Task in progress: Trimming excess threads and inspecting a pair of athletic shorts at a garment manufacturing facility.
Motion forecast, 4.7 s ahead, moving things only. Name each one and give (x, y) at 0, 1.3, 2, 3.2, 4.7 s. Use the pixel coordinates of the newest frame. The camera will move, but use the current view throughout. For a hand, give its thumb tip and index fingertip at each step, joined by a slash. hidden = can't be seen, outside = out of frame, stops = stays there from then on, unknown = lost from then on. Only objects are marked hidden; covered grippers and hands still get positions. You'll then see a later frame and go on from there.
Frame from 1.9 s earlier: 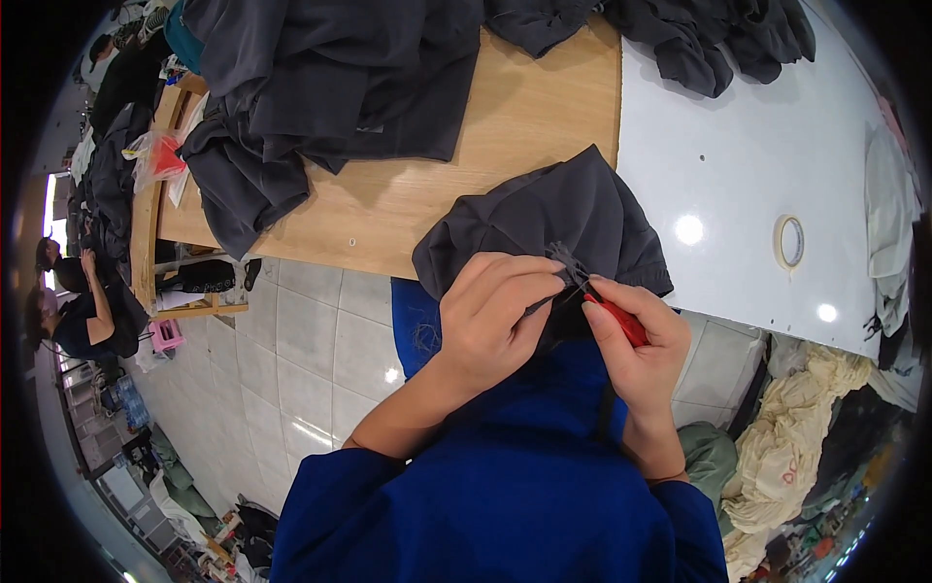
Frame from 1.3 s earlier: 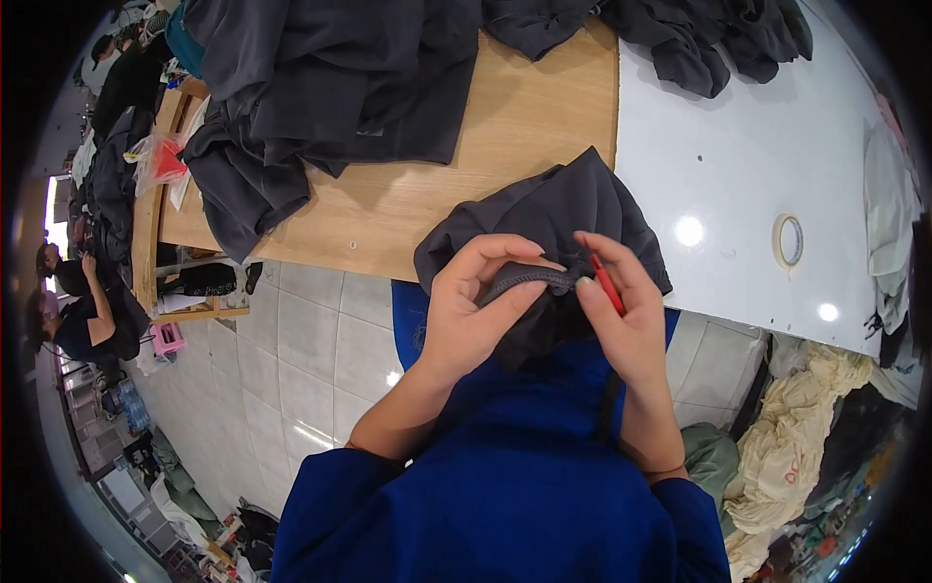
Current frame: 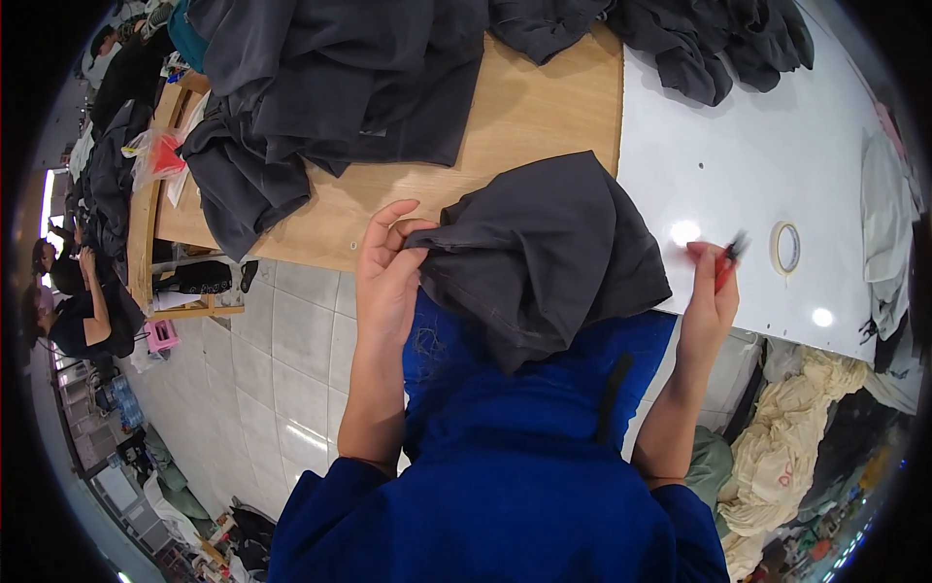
red thread snips: (727, 262) (661, 254) (688, 261) (682, 272) (605, 283)
dark gray athletic shorts: (542, 255) (536, 255) (552, 254) (548, 247) (487, 214)
left hand: (421, 251)/(414, 198) (416, 245)/(436, 230) (495, 284)/(483, 253) (468, 239)/(475, 233) (443, 275)/(408, 216)
right hand: (695, 252)/(689, 240) (635, 242)/(622, 229) (675, 246)/(663, 242) (668, 253)/(662, 241) (580, 296)/(606, 278)

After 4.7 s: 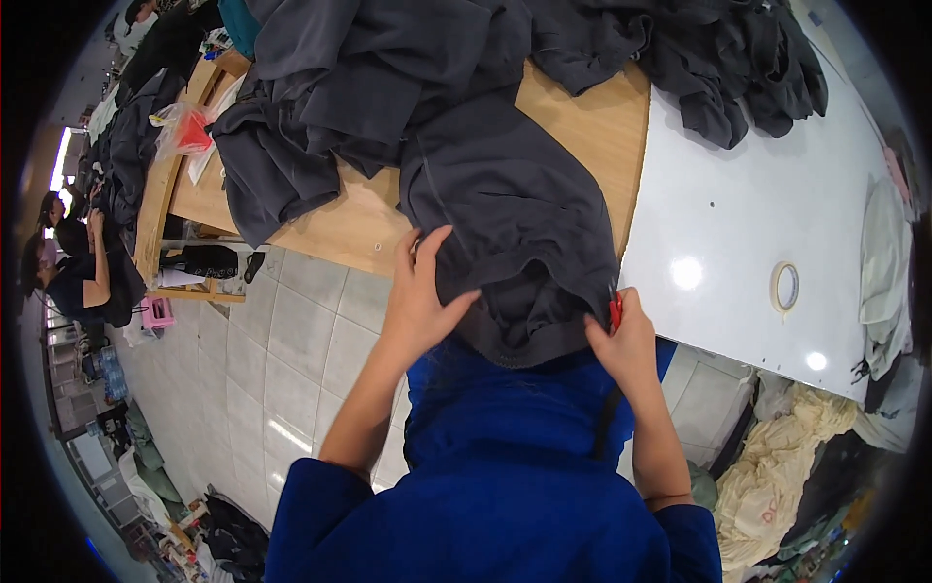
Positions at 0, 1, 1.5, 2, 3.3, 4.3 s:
red thread snips: (615, 309) (637, 329) (627, 320) (634, 318) (643, 323) (625, 333)
dark gray athletic shorts: (513, 233) (552, 263) (549, 259) (548, 259) (503, 232) (500, 234)
left hand: (465, 287)/(440, 226) (566, 278)/(585, 268) (570, 287)/(589, 274) (560, 266)/(579, 252) (423, 182)/(424, 199) (342, 184)/(340, 182)
right hand: (590, 319)/(616, 305) (615, 336)/(634, 294) (616, 336)/(628, 297) (623, 328)/(633, 292) (630, 314)/(611, 304) (602, 325)/(594, 309)

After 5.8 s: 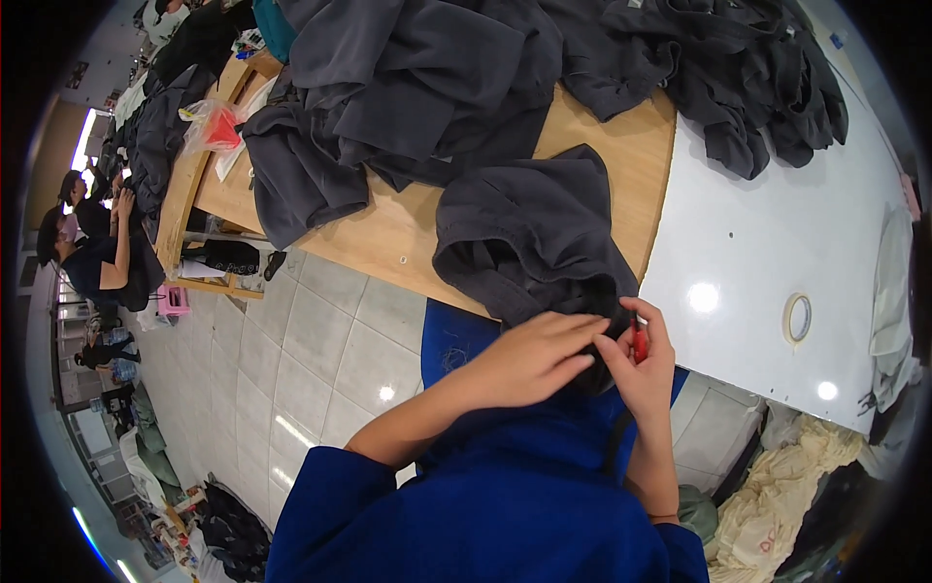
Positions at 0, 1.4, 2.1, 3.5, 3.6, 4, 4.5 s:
red thread snips: (639, 338) (710, 286) hidden (674, 369) (667, 364) (673, 376) (675, 364)
dark gray athletic shorts: (536, 248) (555, 264) (617, 139) (608, 227) (608, 227) (609, 224) (608, 216)
left hand: (587, 357)/(605, 316) (447, 161)/(473, 153) unknown
right hand: (604, 339)/(622, 306) (700, 280)/(699, 257) unknown

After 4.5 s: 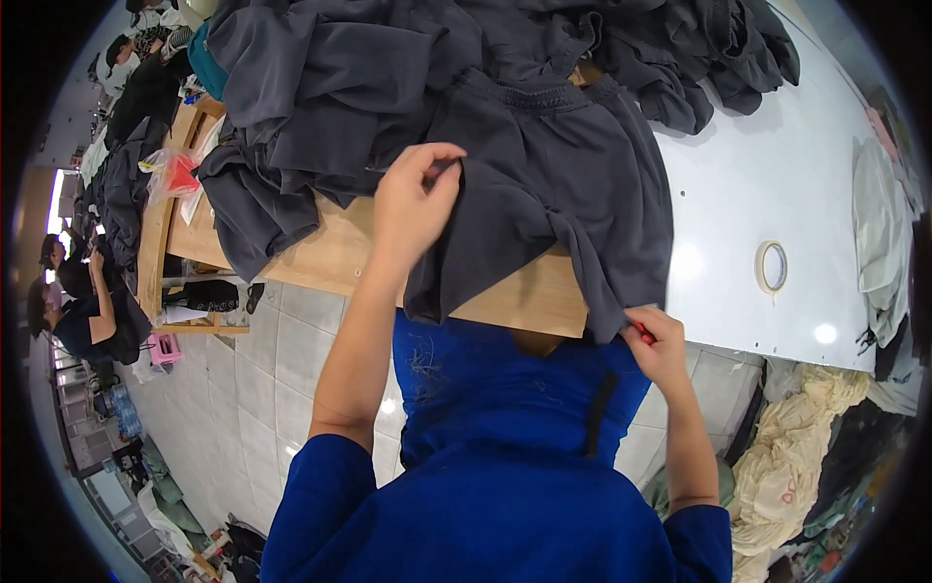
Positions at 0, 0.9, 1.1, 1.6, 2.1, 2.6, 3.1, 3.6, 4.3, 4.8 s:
red thread snips: (642, 332) (651, 255) (652, 255) (667, 286) (601, 295) (665, 262) (650, 267) (646, 272) (643, 258) (642, 267)
dark gray athletic shorts: (550, 197) (537, 210) (538, 211) (536, 220) (554, 201) (548, 81) (297, 50) (318, 72) stops
dark gray athletic shorts: (536, 41) (536, 41) (536, 41) (536, 41) (536, 41) (536, 41) (536, 41) (512, 33) (548, 178) (549, 176)
left hand: (460, 173)/(460, 166) (505, 230)/(526, 247) (505, 230)/(528, 244) (491, 277)/(501, 279) (560, 264)/(540, 235) (515, 55)/(511, 6) (196, 16)/(169, 2) (552, 91)/(542, 56) (516, 289)/(512, 257) (522, 282)/(513, 253)
right hand: (621, 329)/(622, 312) (643, 259)/(624, 248) (647, 259)/(627, 250) (662, 281)/(636, 271) (599, 266)/(586, 266) (658, 256)/(657, 249) (639, 261)/(643, 251) (642, 261)/(645, 253) (646, 249)/(645, 236) (628, 253)/(633, 244)

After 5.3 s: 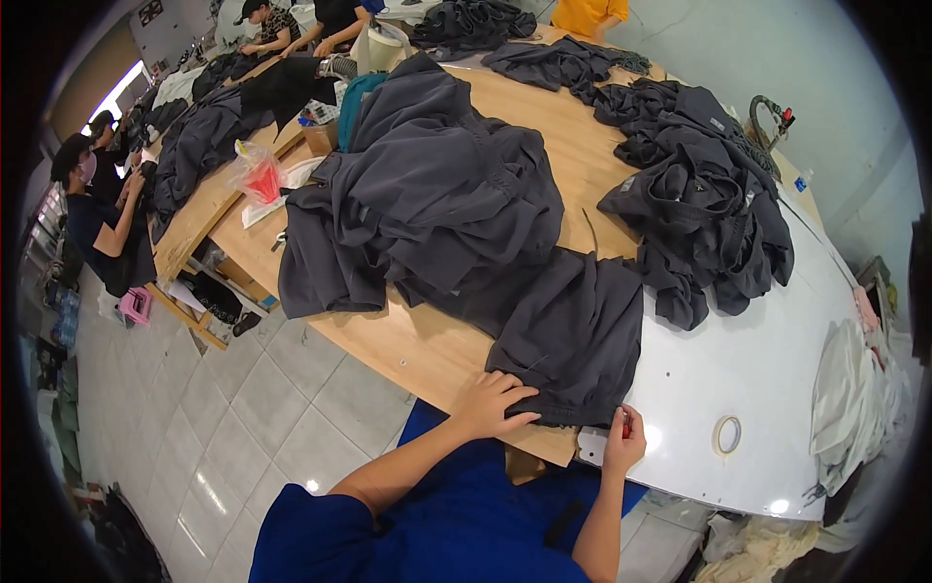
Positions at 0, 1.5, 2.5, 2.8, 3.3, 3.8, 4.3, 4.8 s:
red thread snips: (626, 427) (615, 429) (589, 455) (584, 449) (586, 450) (588, 448) (594, 454) (536, 427)
dark gray athletic shorts: (571, 338) (572, 344) (554, 360) (551, 354) (554, 353) (557, 351) (559, 354) (563, 336)
dark gray athletic shorts: (329, 257) (329, 257) (329, 257) (329, 257) (329, 257) (331, 263) (362, 304) (442, 349)
left hand: (533, 416)/(533, 393) outside (508, 425)/(523, 438) (415, 347)/(428, 366) (356, 328)/(346, 322) (335, 311)/(325, 307) (378, 326)/(385, 322) (483, 405)/(483, 404)
right hand: (618, 413)/(623, 408) (597, 422)/(618, 402) (563, 449)/(586, 434) (566, 444)/(583, 425) (571, 444)/(585, 425) (574, 444)/(587, 424) (578, 450)/(597, 424) (503, 425)/(528, 386)

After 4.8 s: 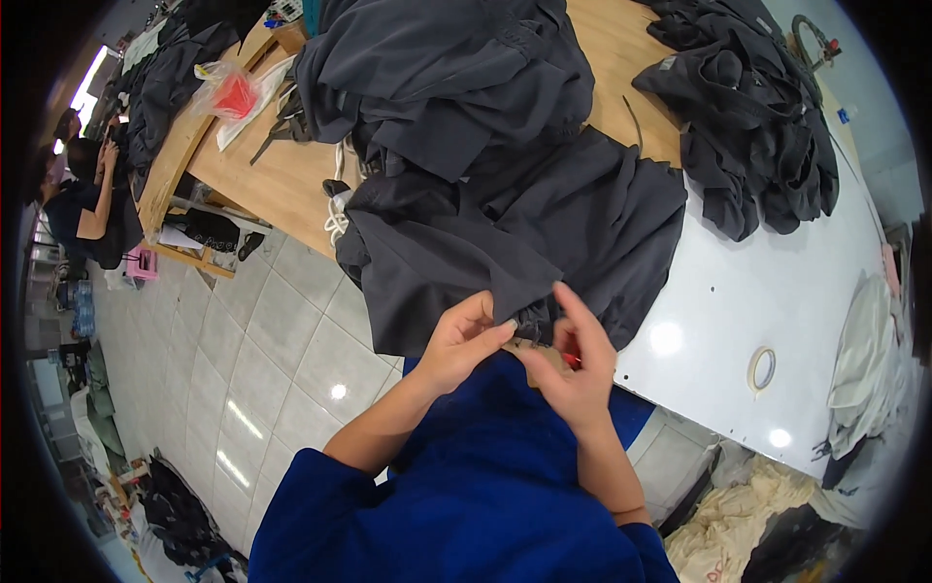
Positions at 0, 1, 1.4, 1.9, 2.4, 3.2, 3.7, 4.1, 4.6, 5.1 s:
red thread snips: (569, 354) (562, 362) (551, 353) (572, 359) (558, 375) (571, 361) (560, 355) stops
right hand: (528, 350)/(560, 300) (550, 364)/(565, 340) (537, 358)/(547, 331) (546, 358)/(561, 331) (529, 351)/(544, 354) (555, 361)/(568, 330) (544, 354)/(557, 330) (544, 353)/(556, 329) (543, 355)/(553, 333) (545, 357)/(557, 338)

